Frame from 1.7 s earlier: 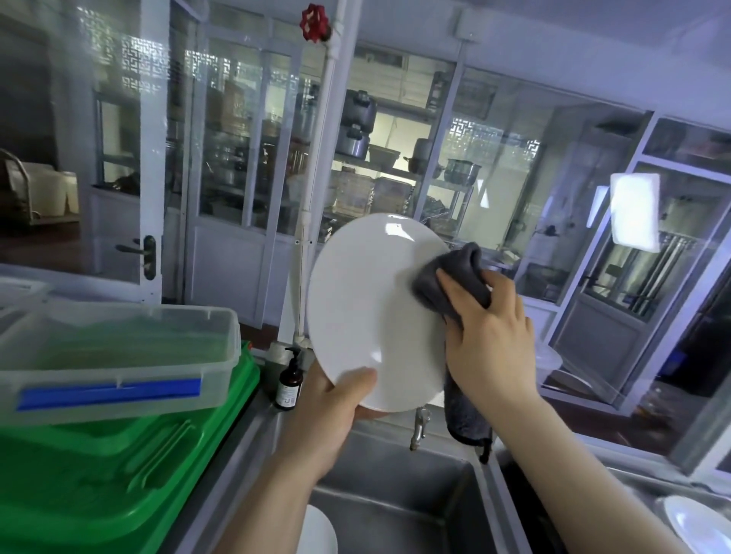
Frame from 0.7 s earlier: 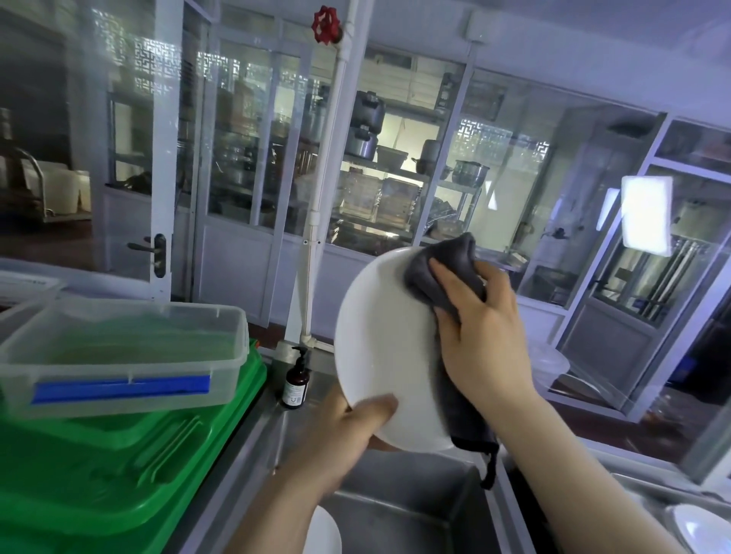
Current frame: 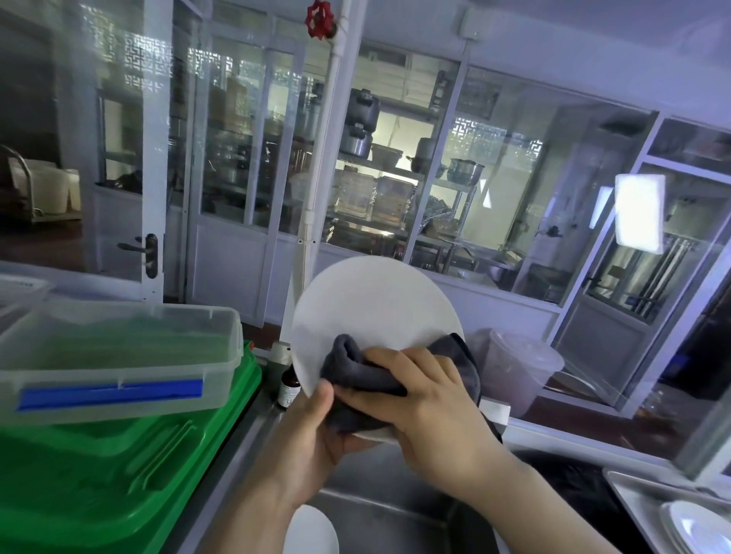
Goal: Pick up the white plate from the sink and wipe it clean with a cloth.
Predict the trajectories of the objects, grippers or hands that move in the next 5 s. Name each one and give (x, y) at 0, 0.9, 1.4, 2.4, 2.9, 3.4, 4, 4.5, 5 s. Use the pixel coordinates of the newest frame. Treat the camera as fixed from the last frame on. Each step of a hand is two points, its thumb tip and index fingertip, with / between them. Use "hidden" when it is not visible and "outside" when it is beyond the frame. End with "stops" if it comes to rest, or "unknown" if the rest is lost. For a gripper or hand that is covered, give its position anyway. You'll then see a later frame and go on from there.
white plate: (378, 346) (357, 331) (352, 322) (476, 333) (450, 321) (422, 274) (427, 272) (455, 337) (460, 341)
dark gray cloth: (371, 377) (451, 332) (423, 363) (473, 408) (496, 423) (518, 322) (511, 336) (505, 281) (507, 283)
left hand: (347, 374)/(374, 353) (336, 380)/(339, 346) (334, 373)/(330, 340) (378, 355)/(429, 320) (372, 285)/(400, 296) (394, 291)/(397, 264) (413, 307)/(407, 277) (451, 363)/(458, 370) (438, 356)/(454, 347)
right hand: (386, 414)/(335, 389) (476, 369)/(436, 326) (453, 401)/(410, 358) (538, 311)/(489, 306) (528, 318)/(496, 313) (489, 335)/(514, 290) (503, 319)/(514, 276) (496, 298)/(494, 243) (495, 292)/(494, 246)

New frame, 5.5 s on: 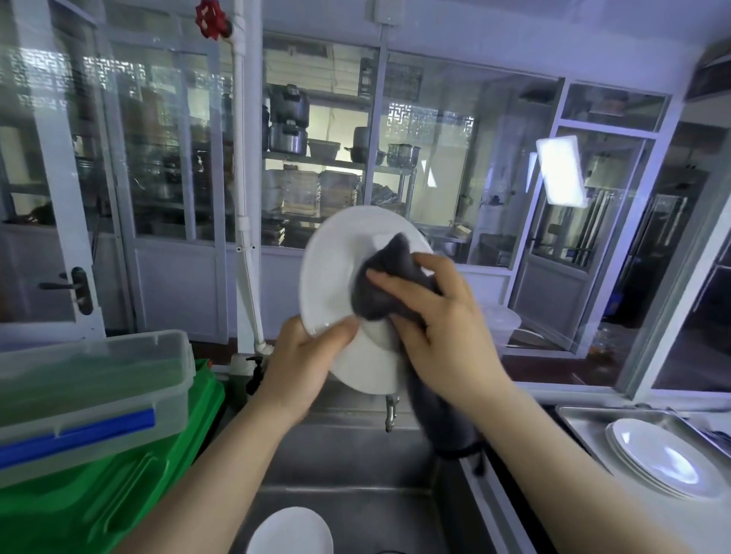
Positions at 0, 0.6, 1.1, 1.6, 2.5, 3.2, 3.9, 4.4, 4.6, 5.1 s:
white plate: (368, 299) (382, 329) (355, 335) (364, 343) (345, 413) (306, 313) (315, 324) (355, 360) (364, 342) (366, 334)
dark gray cloth: (395, 291) (427, 288) (427, 341) (445, 433) (457, 406) (394, 344) (398, 359) (387, 364) (381, 388) (381, 427)
left hand: (355, 319)/(366, 301) (369, 350)/(386, 339) (327, 339)/(339, 328) (315, 340)/(323, 325) (292, 371)/(319, 364) (274, 309)/(276, 298) (295, 336)/(296, 321) (356, 384)/(350, 404) (360, 390)/(347, 397) (339, 374)/(400, 338)
right hand: (396, 310)/(371, 269) (419, 294)/(414, 255) (425, 365)/(407, 328) (454, 334)/(426, 336) (425, 344)/(425, 338) (388, 355)/(381, 307) (393, 366)/(380, 321) (380, 358)/(378, 309) (395, 355)/(386, 337) (434, 325)/(399, 318)

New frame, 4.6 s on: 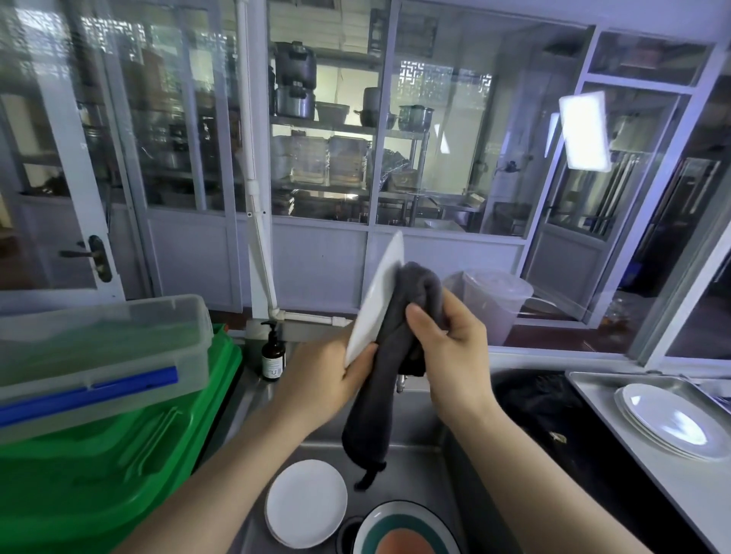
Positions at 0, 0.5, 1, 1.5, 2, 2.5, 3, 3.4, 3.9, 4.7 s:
white plate: (377, 299) (380, 290) (400, 299) (360, 302) (369, 291) (387, 337) (389, 351) (378, 352) (345, 338) (423, 464)
dark gray cloth: (394, 343) (395, 380) (416, 403) (439, 383) (396, 342) (365, 356) (364, 329) (393, 292) (387, 379) outside
left hand: (373, 345)/(360, 353) (353, 329)/(414, 293) (326, 295)/(293, 248) (328, 346)/(339, 319) (346, 355)/(361, 320) (338, 329)/(367, 331) (337, 331)/(373, 334) (337, 346)/(349, 337) (311, 352)/(322, 341) (379, 450)/(394, 452)
right hand: (408, 312)/(399, 293) (449, 281)/(412, 276) (441, 330)/(448, 308) (449, 324)/(457, 326) (396, 371)/(390, 334) (364, 365)/(338, 350) (369, 339)/(342, 320) (403, 319)/(382, 286) (400, 410)/(373, 376) outside

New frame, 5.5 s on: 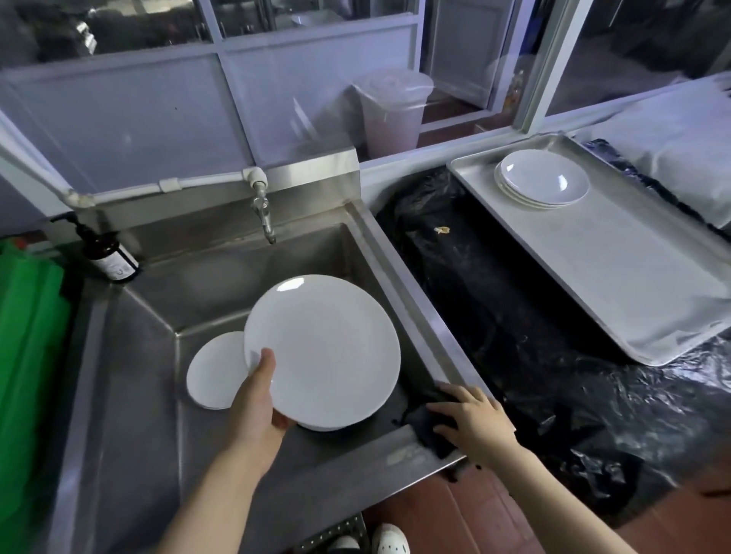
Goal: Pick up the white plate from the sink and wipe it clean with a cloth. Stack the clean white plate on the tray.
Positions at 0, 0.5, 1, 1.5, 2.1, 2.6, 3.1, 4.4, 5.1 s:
white plate: (322, 351) (301, 347) (314, 346) (345, 345) (448, 299) (545, 202) (562, 165) (552, 171) (550, 174)
dark gray cloth: (432, 423) (440, 413) (458, 420) stops
left hand: (270, 345)/(282, 343) (250, 340)/(261, 342) (264, 333)/(280, 334) (296, 327)/(312, 330) (406, 284)/(414, 292) (456, 209)/(467, 216) (464, 191)/(472, 195) (441, 219)/(450, 217) (400, 254)/(413, 248)
right hand: (432, 427)/(423, 402) (478, 427)/(459, 415) (514, 454)/(495, 436) (459, 375)/(451, 368) (497, 314)/(486, 302) (582, 231)/(575, 224) (582, 195)/(584, 190) (571, 199)/(569, 204) (534, 236)/(517, 240)

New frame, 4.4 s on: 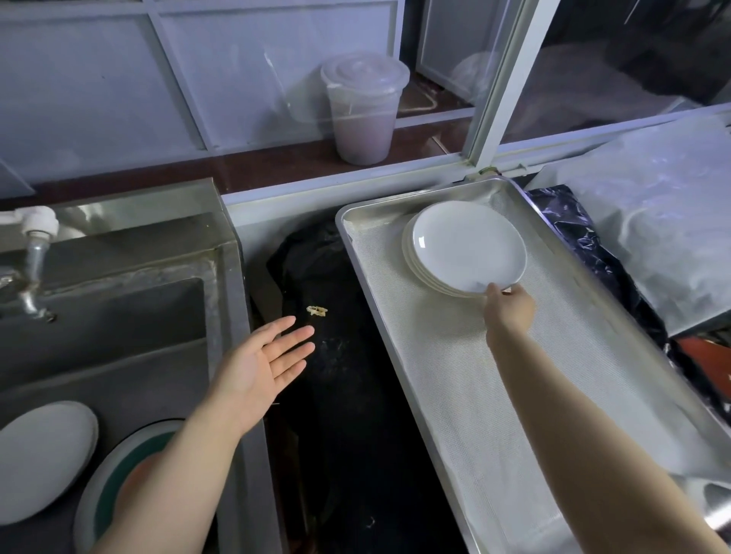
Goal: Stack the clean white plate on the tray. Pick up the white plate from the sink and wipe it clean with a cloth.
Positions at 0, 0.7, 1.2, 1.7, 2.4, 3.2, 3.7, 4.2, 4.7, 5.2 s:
white plate: (40, 459) (40, 459) (40, 459) (40, 459) (40, 459) (55, 450) (17, 457) outside outside outside
left hand: (273, 325)/(294, 318) (152, 412)/(183, 398) outside outside outside outside outside outside unknown
right hand: (494, 286)/(493, 289) (396, 377)/(376, 375) (128, 553)/outside outside (15, 517)/(31, 525) (47, 497)/(72, 486) (38, 492)/(33, 491) outside unknown

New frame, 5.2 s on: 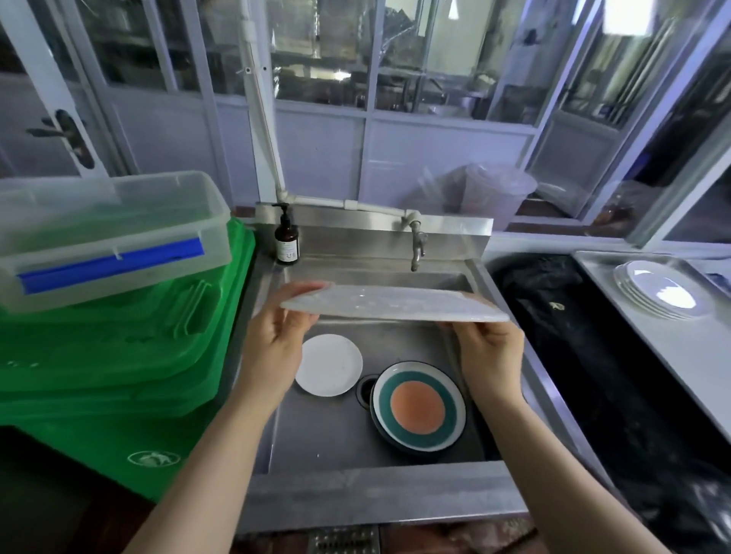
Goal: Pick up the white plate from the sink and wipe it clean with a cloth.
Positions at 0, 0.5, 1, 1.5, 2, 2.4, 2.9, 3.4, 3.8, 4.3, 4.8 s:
dark gray cloth: (562, 462) (562, 462) (562, 462) (575, 476) (571, 477) (558, 444) (505, 337) (470, 304) (435, 273) (435, 251) (435, 253)
white plate: (395, 304) (501, 338) (510, 375) (466, 365) (454, 368) (411, 345) (372, 311) (352, 295) (366, 276) (344, 269) (340, 271)
left hand: (312, 291)/(324, 282) (460, 332)/(463, 328) (478, 391)/(494, 379) (454, 395)/(466, 382) (444, 395)/(445, 386) (410, 375)/(397, 354) (365, 342)/(368, 328) (344, 330)/(346, 313) (376, 325)/(371, 302) (352, 316)/(339, 290) (354, 317)/(339, 292)
right hand: (449, 314)/(446, 297) (538, 348)/(537, 350) (552, 375)/(555, 378) (547, 437)/(561, 435) (543, 454)/(554, 453) (521, 412)/(535, 401) (512, 344)/(509, 280) (479, 296)/(471, 276) (398, 295)/(410, 266) (446, 278)/(413, 251) (441, 271)/(405, 255)

